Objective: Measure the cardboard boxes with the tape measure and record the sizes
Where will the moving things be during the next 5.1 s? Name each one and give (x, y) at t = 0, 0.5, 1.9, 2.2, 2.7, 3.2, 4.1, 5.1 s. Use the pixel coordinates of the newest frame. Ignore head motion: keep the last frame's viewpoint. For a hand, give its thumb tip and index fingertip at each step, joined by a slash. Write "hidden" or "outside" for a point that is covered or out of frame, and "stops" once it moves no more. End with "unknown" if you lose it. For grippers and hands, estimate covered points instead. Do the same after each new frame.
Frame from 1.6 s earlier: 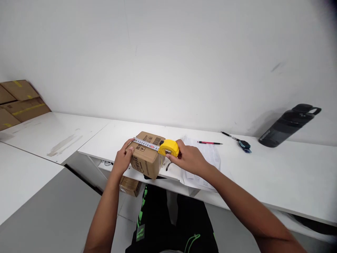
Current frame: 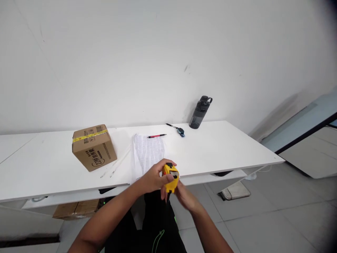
yellow tape measure: (170, 177) (161, 163) (159, 167) (158, 166) (159, 166) (159, 167) (161, 156) (160, 161)
red pen: (156, 136) (156, 135) (175, 148) (175, 148) (175, 149) (177, 149) (178, 154) (162, 150)
left hand: (174, 178)/(175, 166) (166, 169)/(165, 161) (165, 168)/(168, 164) (165, 167)/(169, 163) (166, 168)/(169, 164) (165, 169)/(168, 165) (166, 163)/(163, 151) (156, 160)/(160, 158)
right hand: (176, 175)/(162, 189) (161, 135)/(161, 135) (162, 146)/(163, 153) (162, 146)/(164, 153) (162, 146)/(165, 153) (162, 145)/(165, 153) (166, 142)/(165, 143) (158, 167)/(160, 162)

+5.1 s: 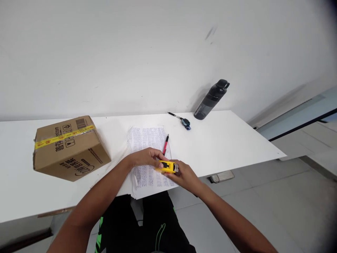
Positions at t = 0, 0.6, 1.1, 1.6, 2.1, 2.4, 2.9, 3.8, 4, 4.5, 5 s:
yellow tape measure: (168, 167) (166, 168) (165, 170) (165, 170) (147, 194) (109, 234) outside outside outside outside (161, 235)
left hand: (164, 168)/(168, 163) (163, 167)/(168, 164) (164, 169)/(168, 166) (164, 168)/(166, 164) (148, 212)/(137, 198) outside outside outside outside unknown
right hand: (165, 174)/(165, 164) (173, 176)/(169, 162) (172, 176)/(169, 166) (171, 177)/(167, 168) (152, 198)/(148, 183) (114, 243)/(95, 251) outside outside/(131, 234) outside/(137, 229) (169, 237)/(168, 211) (162, 244)/(161, 215)

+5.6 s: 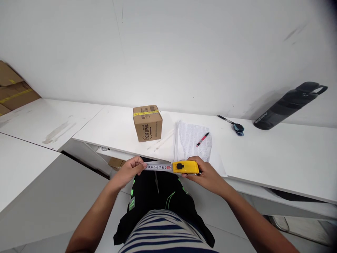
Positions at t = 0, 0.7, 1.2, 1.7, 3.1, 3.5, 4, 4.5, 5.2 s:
yellow tape measure: (185, 167) (188, 113) (162, 106) (152, 128) (125, 122) (119, 126) (122, 128) (154, 126) (155, 126)
small cardboard box with yellow tape: (147, 123) (147, 123) (147, 123) (147, 123) (134, 137) (139, 145) (139, 145) (136, 141) (136, 140)
left hand: (146, 163)/(141, 168) (125, 115)/(121, 122) (135, 114)/(133, 120) (134, 94)/(132, 98) (104, 127)/(116, 125) (122, 138)/(120, 127) (120, 138)/(119, 124) (121, 137)/(124, 131) (121, 135)/(123, 132)
right hand: (184, 175)/(185, 165) (187, 119)/(188, 108) (161, 112)/(160, 104) (147, 133)/(153, 120) (125, 127)/(125, 118) (116, 132)/(119, 124) (120, 134)/(124, 126) (153, 131)/(155, 123) (152, 131)/(156, 123)

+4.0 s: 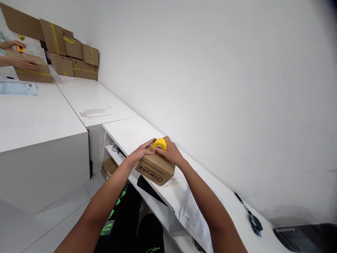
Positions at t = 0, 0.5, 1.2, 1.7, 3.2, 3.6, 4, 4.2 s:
yellow tape measure: (160, 145) (189, 162) (190, 163) (189, 162) (175, 160) (192, 242) outside (238, 246)
small cardboard box with yellow tape: (155, 166) (156, 161) (155, 160) (155, 158) (154, 146) (156, 132) stops
left hand: (155, 152)/(157, 139) (156, 151)/(158, 148) (157, 151)/(157, 147) (157, 150)/(157, 148) (160, 142)/(152, 132) (190, 171)/(185, 160) outside/(226, 249) outside/(234, 245)
right hand: (156, 149)/(161, 144) (184, 165)/(188, 160) (185, 166)/(189, 160) (183, 166)/(189, 160) (169, 163)/(176, 156) (192, 238)/(196, 230) outside (248, 227)/(239, 218)

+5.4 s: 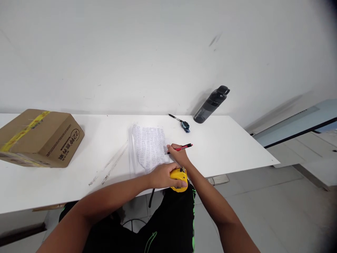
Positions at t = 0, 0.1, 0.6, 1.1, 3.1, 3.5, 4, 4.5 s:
yellow tape measure: (179, 180) (179, 180) (179, 180) (179, 180) (168, 198) (16, 140) (17, 144) (33, 148)
small cardboard box with yellow tape: (41, 138) (41, 138) (41, 138) (41, 138) (41, 138) (46, 148) (53, 148) (64, 146)
red pen: (180, 148) (180, 149) (180, 148) (181, 148) (149, 155) stops
left hand: (188, 186)/(182, 175) (188, 186)/(182, 174) (188, 185)/(181, 174) (188, 183)/(179, 176) (174, 204)/(167, 183) (12, 129)/(23, 133) (10, 129)/(29, 140) (35, 138)/(46, 141)
right hand: (168, 146)/(170, 153) (168, 145)/(171, 153) (168, 145)/(170, 153) (169, 146)/(171, 153) (163, 151)/(162, 139) (164, 150)/(162, 142) (164, 149)/(162, 145) (165, 149)/(162, 145)

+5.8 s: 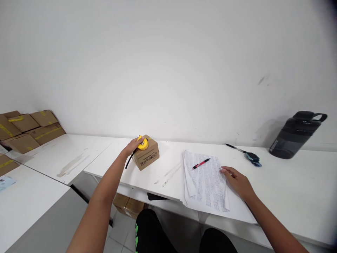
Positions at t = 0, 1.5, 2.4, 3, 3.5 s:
yellow tape measure: (143, 143) (153, 140) (175, 189) (183, 150) (171, 157)
small cardboard box with yellow tape: (145, 153) (149, 163) stops
left hand: (145, 137)/(145, 142) (155, 134)/(154, 139) (165, 193)/(160, 182) (133, 150)/(129, 159) (136, 151)/(134, 159)
right hand: (222, 170)/(221, 169) (225, 165)/(221, 163) (173, 203)/(172, 179) (186, 157)/(184, 148) (175, 164)/(176, 157)

